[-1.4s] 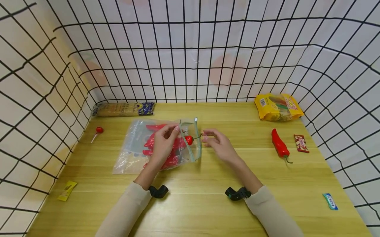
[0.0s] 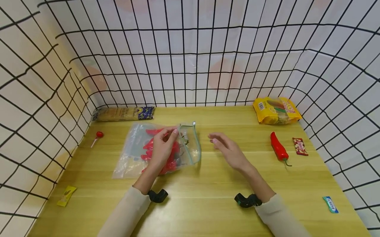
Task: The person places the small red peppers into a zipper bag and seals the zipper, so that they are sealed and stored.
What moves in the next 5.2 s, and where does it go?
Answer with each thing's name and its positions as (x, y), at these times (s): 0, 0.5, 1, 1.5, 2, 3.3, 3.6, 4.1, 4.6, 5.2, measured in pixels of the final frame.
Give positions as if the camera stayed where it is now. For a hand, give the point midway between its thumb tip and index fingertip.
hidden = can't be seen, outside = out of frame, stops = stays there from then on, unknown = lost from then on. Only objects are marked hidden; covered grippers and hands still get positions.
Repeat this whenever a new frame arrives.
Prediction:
clear zipper bag of red peppers: (154, 151) (154, 151) (154, 151) (153, 151) (153, 151) (153, 151) (154, 150) (154, 150) (156, 151) (198, 134)
small red pepper: (278, 147) (278, 147) (279, 145) (245, 139) (198, 137) (184, 132) (185, 132) hidden hidden hidden
left hand: (181, 130) (181, 129) (181, 129) (181, 129) (180, 128) (180, 128) (181, 128) (182, 128) (180, 127) (187, 111)
right hand: (215, 138) (268, 141) (277, 147) (250, 140) (210, 136) (205, 132) (205, 135) (197, 135) (202, 147) (223, 103)

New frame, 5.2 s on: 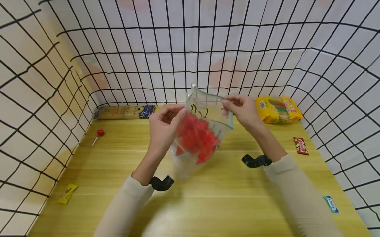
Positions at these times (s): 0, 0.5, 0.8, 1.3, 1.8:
clear zipper bag of red peppers: (199, 133) (207, 128) (206, 127) (204, 130) (197, 127)
right hand: (224, 102) (219, 86) (214, 84) (207, 95) (250, 97)

